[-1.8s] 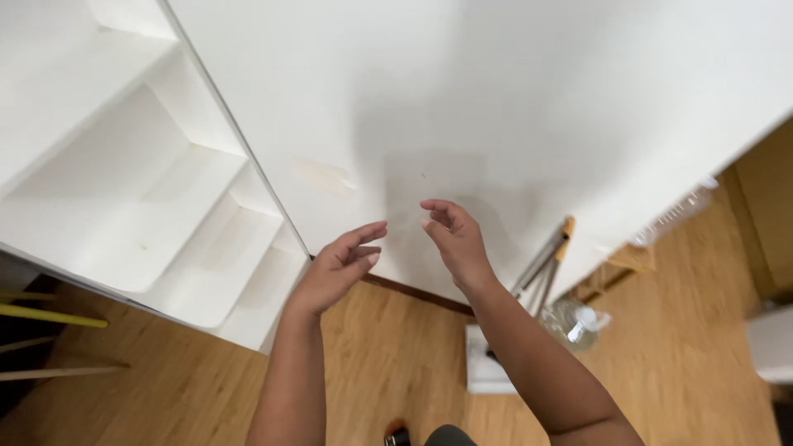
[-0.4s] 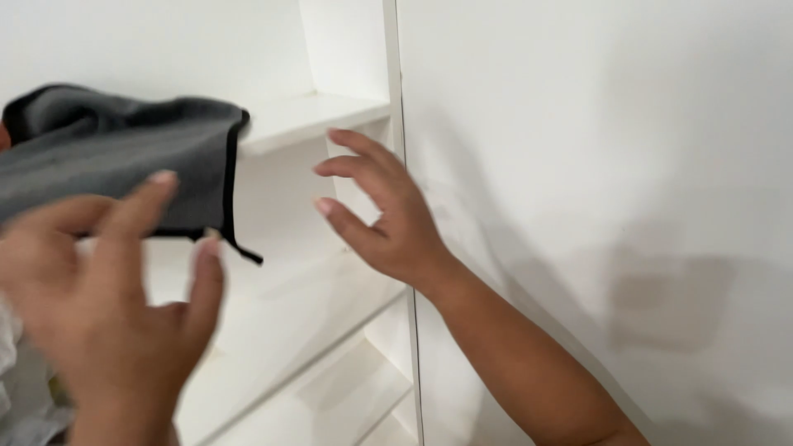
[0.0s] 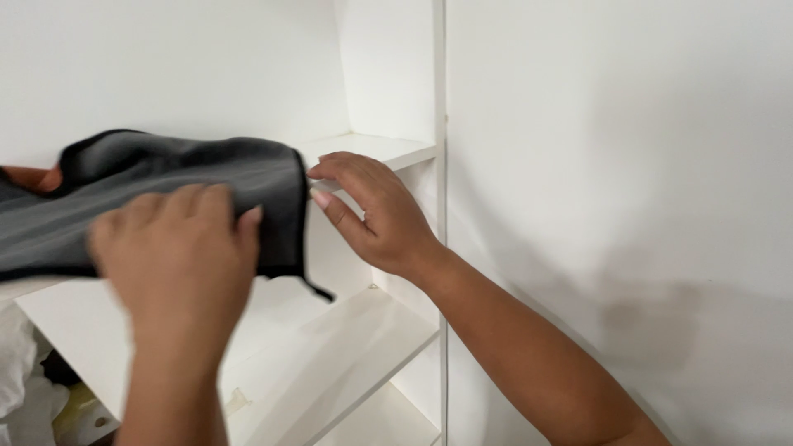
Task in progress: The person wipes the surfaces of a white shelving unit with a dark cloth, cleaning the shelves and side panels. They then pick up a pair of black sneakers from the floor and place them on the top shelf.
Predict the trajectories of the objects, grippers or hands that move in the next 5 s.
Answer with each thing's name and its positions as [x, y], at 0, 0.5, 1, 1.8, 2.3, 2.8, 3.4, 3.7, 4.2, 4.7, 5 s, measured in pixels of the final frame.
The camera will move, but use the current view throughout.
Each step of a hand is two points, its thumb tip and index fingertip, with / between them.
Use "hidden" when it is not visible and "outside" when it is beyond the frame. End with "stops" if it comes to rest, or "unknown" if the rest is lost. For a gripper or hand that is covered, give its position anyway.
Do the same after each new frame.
dark gray and orange cloth: [155, 183] [178, 193] [238, 172] [256, 186] [240, 202] [240, 215] [123, 216] [189, 209] [304, 144] [142, 217] [287, 171]
left hand: [248, 213]/[219, 216] [309, 213]/[270, 164] [145, 175]/[146, 198] [181, 206]/[167, 206] [154, 248]/[181, 223] [117, 256]/[187, 227] [24, 265]/[27, 266] [112, 255]/[161, 194] [67, 183]/[96, 117] [106, 218]/[118, 123] [163, 201]/[208, 115]
right hand: [319, 198]/[312, 177] [296, 163]/[307, 185] [273, 176]/[286, 169] [312, 168]/[307, 162] [268, 200]/[305, 173] [323, 204]/[297, 193] [178, 207]/[194, 202] [256, 212]/[228, 213] [336, 142]/[332, 119] [176, 197]/[158, 201] [315, 154]/[300, 159]

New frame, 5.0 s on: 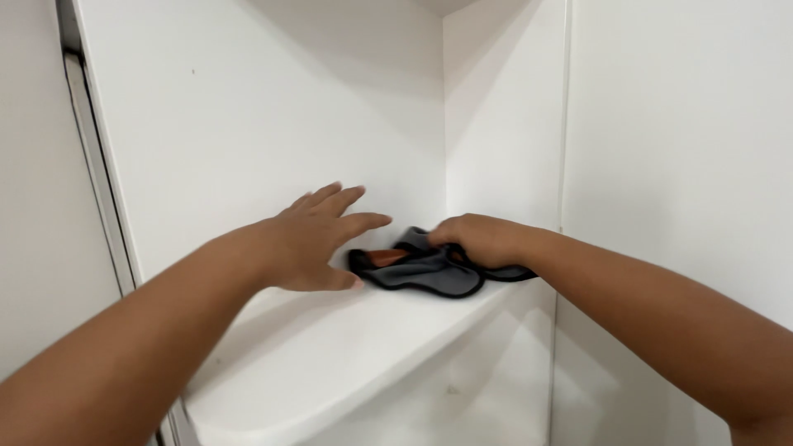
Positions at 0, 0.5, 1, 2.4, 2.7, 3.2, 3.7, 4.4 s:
dark gray and orange cloth: [428, 266] [479, 166] [483, 122] [371, 183] [381, 75] [361, 205] [353, 65] [287, 65]
left hand: [358, 292]/[388, 221] [400, 252]/[433, 201] [402, 251]/[437, 198] [344, 220]/[340, 188] [328, 189]/[319, 159] [334, 206]/[319, 165] [334, 195]/[308, 152] [330, 202]/[305, 145]
right hand: [450, 252]/[431, 256] [489, 191]/[480, 158] [504, 133]/[499, 102] [395, 223]/[365, 202] [370, 86]/[371, 30] [371, 261]/[345, 234] [326, 51]/[340, 1] [271, 52]/[265, 4]

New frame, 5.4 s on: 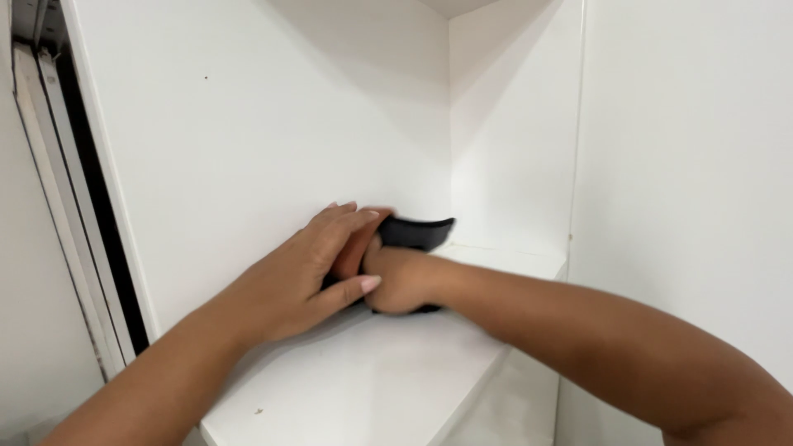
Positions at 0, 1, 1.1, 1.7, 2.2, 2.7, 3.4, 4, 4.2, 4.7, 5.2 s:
dark gray and orange cloth: [390, 242] [360, 289] [362, 298] [504, 262] [395, 299] [469, 251] [307, 354] [492, 292] [432, 270] [270, 307] [357, 350]
left hand: [375, 285]/[373, 215] [359, 265]/[358, 226] [360, 255]/[363, 224] [353, 375]/[353, 354] [306, 353]/[306, 347] [287, 351]/[289, 358] [257, 371]/[207, 292] [188, 412]/[149, 318] [189, 414]/[139, 327] [209, 384]/[153, 322] [306, 413]/[273, 367]
right hand: [371, 292]/[372, 288] [359, 335]/[337, 312] [371, 349]/[351, 338] [504, 250]/[492, 243] [416, 298]/[394, 285] [466, 238]/[462, 243] [300, 374]/[270, 364] [490, 277]/[472, 274] [393, 267]/[419, 282] [222, 358]/[195, 358] [401, 412]/[330, 400]

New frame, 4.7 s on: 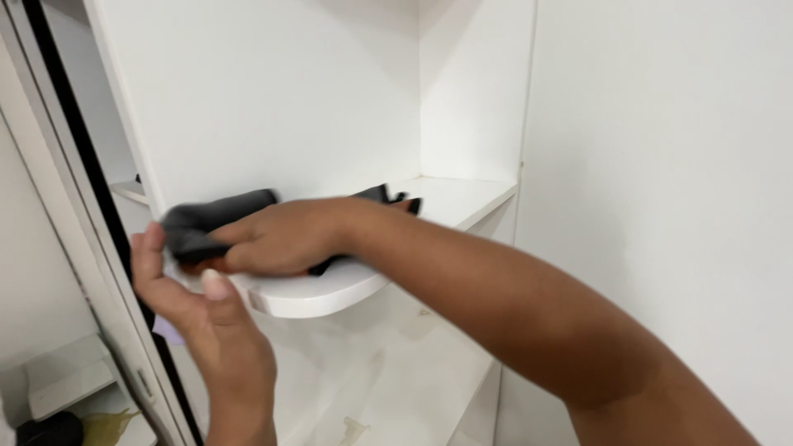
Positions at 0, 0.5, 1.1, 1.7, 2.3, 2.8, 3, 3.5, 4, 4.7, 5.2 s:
dark gray and orange cloth: [266, 221] [351, 249] [460, 259] [472, 334] [419, 425] [453, 341] [435, 388] [481, 362] [511, 247] [499, 232] [470, 313]
left hand: [210, 279]/[150, 229] [304, 303]/[270, 264] [490, 329]/[491, 283] [388, 343]/[387, 323] [374, 360]/[381, 337] [390, 377]/[386, 350] [390, 369]/[385, 344] [411, 386]/[406, 356] [413, 398]/[410, 364] [419, 403]/[412, 364] [400, 414]/[395, 375]
right hand: [222, 265]/[197, 268] [395, 306]/[327, 291] [492, 292]/[467, 274] [459, 323]/[464, 292] outside/[351, 420] [406, 345]/[421, 319] [385, 413]/[388, 373] [474, 361]/[457, 354] [466, 256]/[451, 231] [450, 241]/[441, 215] [444, 323]/[429, 319]

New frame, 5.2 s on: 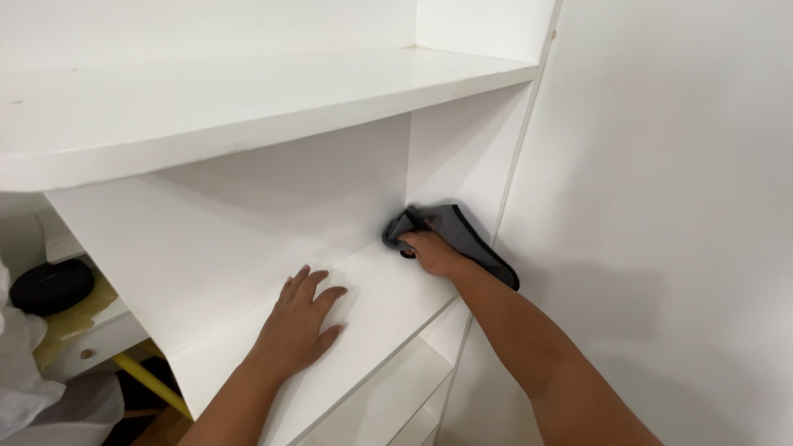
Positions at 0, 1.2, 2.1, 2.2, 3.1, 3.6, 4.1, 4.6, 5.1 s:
dark gray and orange cloth: [449, 238] [442, 258] [308, 238] [325, 231] [410, 241] [329, 334] [423, 294] [340, 386] [449, 321]
left hand: [340, 327]/[342, 287] [288, 310]/[298, 288] [220, 288]/[136, 256] [235, 294]/[166, 254] [267, 310]/[260, 271] [292, 330]/[287, 284] [341, 373]/[329, 322] [309, 330]/[305, 295] [447, 393]/[444, 343]
right hand: [418, 244]/[404, 239] [404, 255]/[405, 242] [241, 213]/[244, 187] [272, 176]/[291, 147] [409, 242]/[410, 212] [298, 371]/[297, 334] [420, 302]/[421, 283] [296, 426]/[301, 386] [470, 325]/[465, 304]

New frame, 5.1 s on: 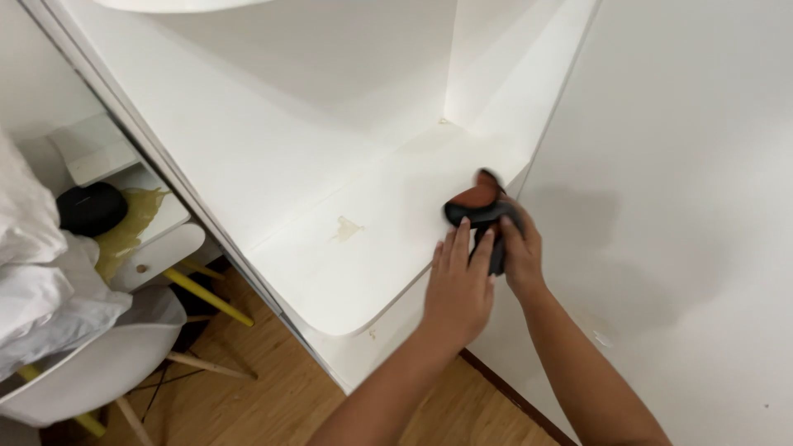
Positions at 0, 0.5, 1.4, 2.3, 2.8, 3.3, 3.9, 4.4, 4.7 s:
dark gray and orange cloth: [483, 217] [478, 278] [457, 262] [436, 299] [439, 294] [424, 319] [404, 337] [458, 282] [444, 289]
left hand: [489, 276]/[487, 231] [473, 295]/[474, 272] [425, 309]/[407, 285] [404, 308]/[402, 301] [398, 328]/[403, 320] [400, 324]/[405, 312] [386, 328]/[379, 318] [413, 329]/[420, 317] [435, 328]/[434, 304]
right hand: [505, 219]/[499, 200] [493, 256]/[489, 249] [443, 267]/[443, 252] [405, 286]/[398, 279] [388, 289]/[400, 265] [384, 321]/[386, 306] [383, 321]/[403, 291] [439, 304]/[441, 293] [431, 315]/[437, 297]

